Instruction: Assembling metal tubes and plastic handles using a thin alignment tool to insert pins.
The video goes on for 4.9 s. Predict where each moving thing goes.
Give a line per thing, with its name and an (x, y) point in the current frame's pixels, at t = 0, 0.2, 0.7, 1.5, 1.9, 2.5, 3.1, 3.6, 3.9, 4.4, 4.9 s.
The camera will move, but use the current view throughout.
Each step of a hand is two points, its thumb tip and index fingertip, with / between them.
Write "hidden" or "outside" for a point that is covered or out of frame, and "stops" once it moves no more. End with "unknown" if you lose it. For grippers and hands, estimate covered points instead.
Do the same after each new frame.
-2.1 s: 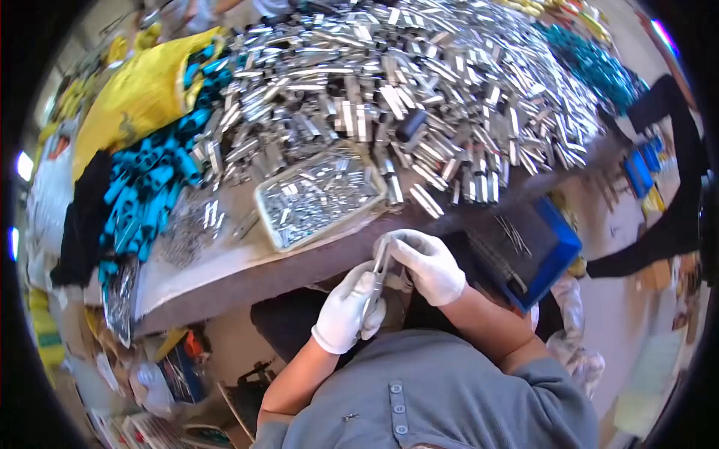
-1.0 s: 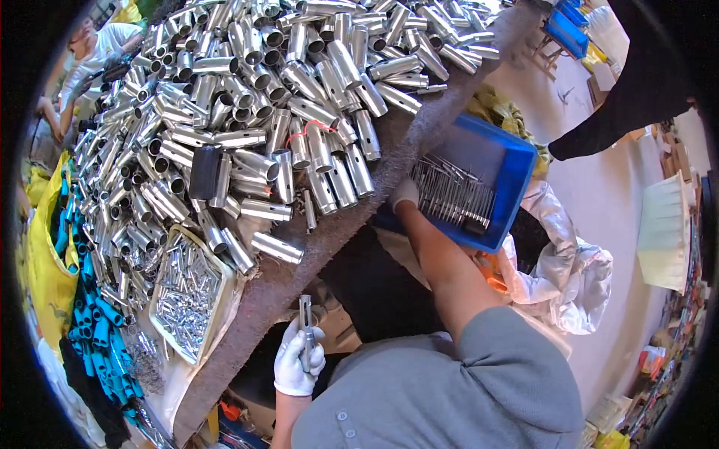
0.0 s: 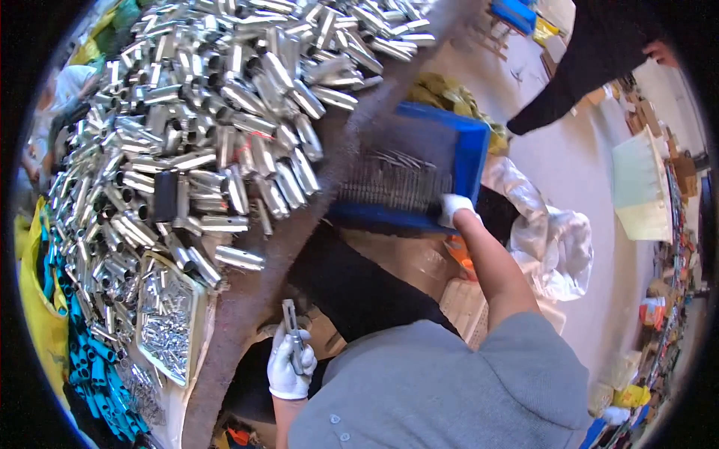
slotted steel tube: (293, 335) (297, 332) (297, 334) (309, 333) (310, 329) (282, 344) (268, 378) (278, 387) (278, 390) (271, 387) (245, 408)
black grip sleeve: (436, 209) (437, 148) (201, 17) (267, 100) stops
thin steel rod: hidden hidden hidden hidden hidden (352, 206) (269, 337) (276, 351) (274, 364) (244, 374) (219, 381)
left hand: (285, 337)/(288, 318) (289, 334)/(292, 314) (291, 337)/(294, 316) (303, 335)/(307, 314) (305, 330)/(309, 309) (270, 349)/(283, 319) (262, 393)/(269, 360) (268, 395)/(284, 356) (267, 395)/(282, 362) (266, 394)/(271, 370) (245, 416)/(236, 386)
right hand: (441, 218)/(441, 210) (436, 158)/(441, 144) (215, 24)/outside (403, 195)/(412, 193) (403, 198)/(409, 193) (370, 211)/(363, 208) (281, 354)/(267, 342) (289, 365)/(270, 359) (278, 364)/(267, 362) (253, 353)/(252, 355) (140, 309)/(137, 301)

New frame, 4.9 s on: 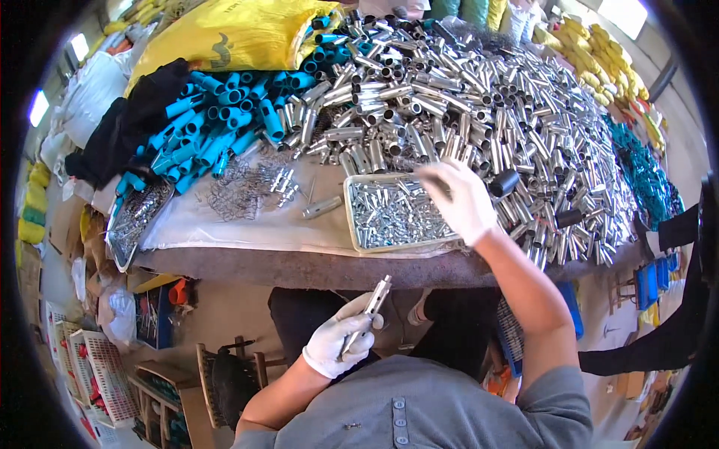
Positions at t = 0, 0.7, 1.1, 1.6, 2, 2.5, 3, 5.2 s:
slotted steel tube: (366, 315) (329, 299) (313, 297) (331, 298) (303, 291) (299, 291) (357, 299) hidden
thin steel rod: (386, 281) (337, 261) (319, 256) hidden hidden hidden hidden hidden
small metal plunger with spring: hidden hidden hidden (363, 241) (308, 267) (309, 248) (377, 275) hidden
teal slotted plastic housing: (271, 120) (271, 120) (271, 120) (271, 120) (271, 120) (275, 107) (420, 243) (392, 294)
left hand: (364, 320)/(381, 297) (323, 303)/(339, 278) (305, 298)/(319, 275) (320, 299)/(335, 284) (296, 293)/(301, 279) (275, 275)/(302, 276) (351, 297)/(358, 290) (376, 292)/(394, 292)
right hand: (425, 183)/(423, 175) (290, 169)/(288, 148) (352, 128)/(343, 124) (377, 237)/(359, 236) (301, 257)/(303, 259) (285, 115)/(291, 108) (410, 248)/(402, 237) (446, 204)/(445, 201)

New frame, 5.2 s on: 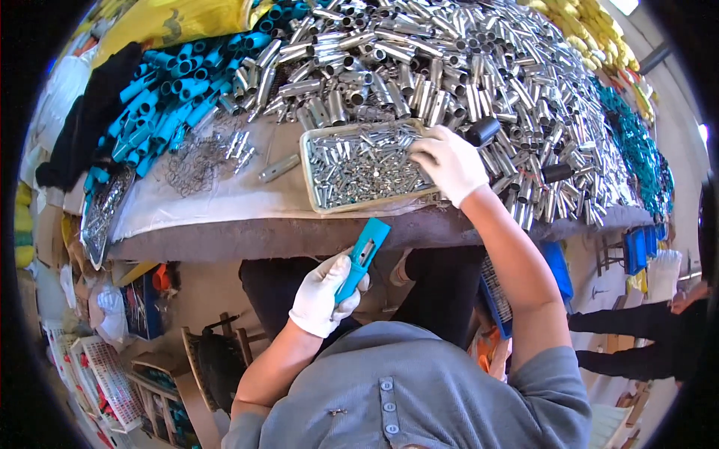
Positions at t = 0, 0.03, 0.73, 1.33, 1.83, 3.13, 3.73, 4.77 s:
slotted steel tube: hidden hidden hidden (336, 319) (327, 317) (338, 302) (344, 332) (359, 335)
teal slotted plastic housing: (362, 258) (362, 257) (368, 255) (319, 253) (312, 249) (325, 241) (355, 252) (376, 259)
left hand: (342, 257)/(364, 255) (342, 255)/(363, 254) (356, 263)/(364, 251) (324, 263)/(323, 256) (305, 248)/(326, 247) (318, 238)/(332, 237) (336, 242)/(377, 239) (355, 249)/(393, 260)
right hand: (416, 156)/(415, 152) (420, 156)/(419, 152) (378, 270)/(378, 259) (376, 207)/(374, 203) (374, 173)/(377, 168) (382, 175)/(384, 175) (373, 261)/(371, 254) (391, 258)/(384, 256)

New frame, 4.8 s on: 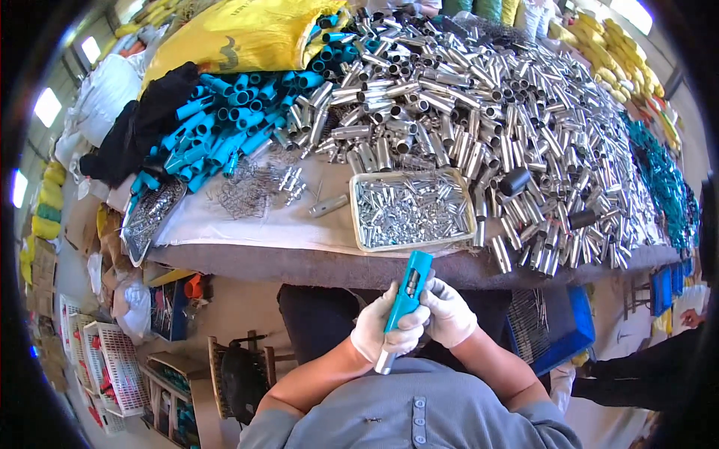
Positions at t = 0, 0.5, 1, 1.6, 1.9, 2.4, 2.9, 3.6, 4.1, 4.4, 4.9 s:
slotted steel tube: (385, 359) (399, 336) (372, 344) (338, 319) (322, 307) (299, 288) (304, 278) (329, 301) (350, 319) (363, 329) (339, 334)
black grip sleeve: (515, 181) (515, 181) (468, 225) (395, 285) (325, 257) (293, 217) (299, 199) (365, 247) (381, 280) (375, 265) (344, 265)
black grip sleeve: (581, 219) (581, 219) (581, 219) (581, 219) (581, 219) (581, 219) (581, 219) (581, 219) (581, 219) (568, 207) (544, 186)
teal slotted plastic housing: (408, 292) (393, 280) (368, 279) (368, 295) (321, 261) (293, 227) (299, 211) (355, 255) (377, 282) (372, 276) (344, 278)
long dark coil spring: hidden hidden hidden hidden hidden hidden hidden (394, 216) (399, 250) (383, 233) (348, 233)
left hand: (390, 282)/(424, 294) (383, 285)/(401, 274) (351, 274)/(380, 273) (389, 311)/(374, 265) (342, 277)/(316, 239) (303, 224)/(302, 222) (314, 205)/(308, 210) (378, 276)/(359, 239) (403, 303)/(387, 278) (399, 287)/(384, 273) (368, 285)/(356, 274)
right hand: (422, 293)/(416, 290) (387, 350)/(381, 344) (516, 191)/(496, 171) (403, 299)/(396, 272) (331, 222)/(321, 213) (329, 131)/(331, 130) (373, 110)/(374, 104) (399, 225)/(387, 218) (486, 268)/(486, 242) (569, 227)/(565, 205) (545, 196)/(543, 171)

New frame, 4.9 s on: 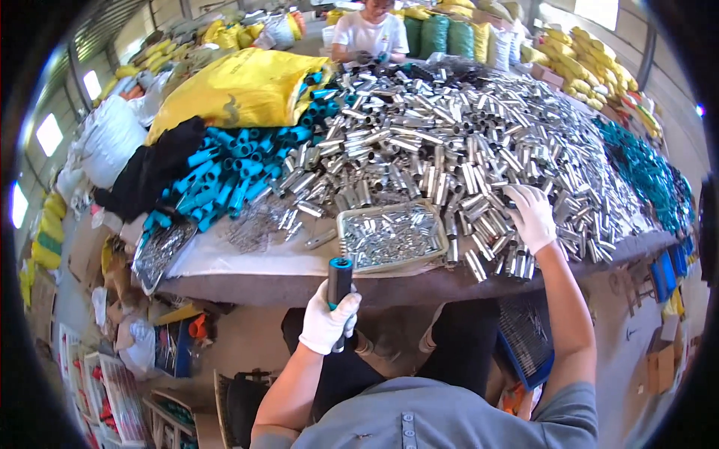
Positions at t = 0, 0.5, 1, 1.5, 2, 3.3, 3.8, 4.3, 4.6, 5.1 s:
slotted steel tube: (337, 342) (314, 316) hidden hidden hidden hidden hidden hidden hidden (320, 369)
black grip sleeve: (339, 283) (305, 250) (283, 185) (319, 202) (320, 212) (388, 391) (397, 390) (381, 369) (395, 394) (391, 361)
black grip sleeve: (511, 203) hidden hidden hidden (469, 193) stops
teal slotted plastic housing: (339, 294) (307, 266) (286, 191) (321, 198) (321, 209) (371, 394) (379, 394) (364, 374) (373, 403) (375, 405)
long dark coil spring: (342, 256) (302, 224) (267, 165) (322, 191) (322, 202) hidden hidden hidden hidden hidden
teal and black pistol-grip handle: hidden hidden hidden hidden hidden (430, 372) (442, 373) (434, 356) (433, 346) (448, 356)
left hand: (360, 297)/(350, 292) (324, 260)/(318, 261) (303, 180)/(292, 179) (340, 199)/(316, 188) (339, 213)/(318, 200) (389, 409)/(392, 391) (391, 403)/(388, 388) (387, 385)/(379, 364) (384, 417)/(393, 412) (380, 370)/(376, 353)
right hand: (514, 212)/(508, 189) (442, 189)/(433, 165) (324, 102)/(321, 99) (307, 92)/(304, 88) (278, 108)/(278, 98) (438, 385)/(432, 371) (445, 378)/(444, 372) (435, 364)/(432, 354) (441, 366)/(429, 361) (444, 374)/(444, 378)

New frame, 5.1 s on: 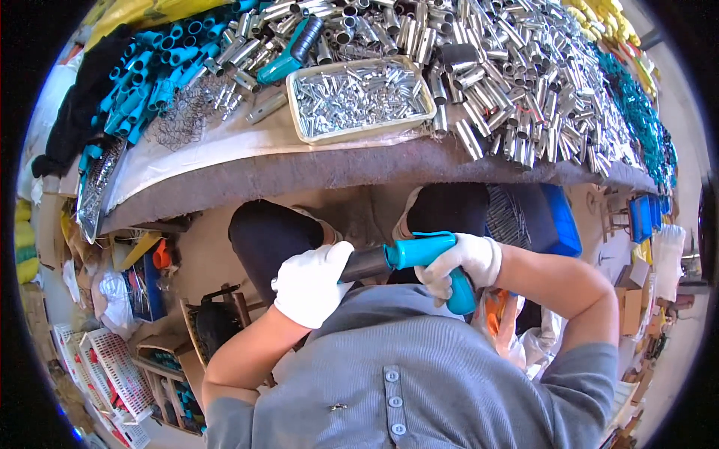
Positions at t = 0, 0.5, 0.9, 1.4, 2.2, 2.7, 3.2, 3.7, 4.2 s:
slotted steel tube: (277, 285) (284, 290) (289, 293) hidden hidden (256, 261) hidden hidden hidden
black grip sleeve: (364, 264) (381, 311) (376, 277) (365, 279) (383, 300) (343, 226) (330, 234) (320, 233) (366, 245)
teal slotted plastic housing: (352, 321) (356, 323) (351, 309) (344, 290) (360, 310) hidden hidden hidden hidden
teal and black pistol-grip handle: (438, 256) (432, 252) (448, 262) (433, 247) (447, 276) (425, 218) (388, 208) (393, 187) (434, 220)
left hand: (351, 275)/(344, 254) (369, 344)/(380, 332) (363, 289)/(359, 268) (378, 315)/(371, 270) (382, 320)/(390, 288) (334, 244)/(330, 215) (344, 251)/(336, 230) (343, 248)/(334, 225) (356, 253)/(350, 230)
right hand: (434, 280)/(434, 285) (435, 272)/(427, 265) (440, 290)/(433, 291) (439, 272)/(430, 241) (453, 272)/(448, 265) (438, 187)/(404, 191) (442, 203)/(399, 167) (466, 182)/(422, 161) (465, 147)/(434, 126)

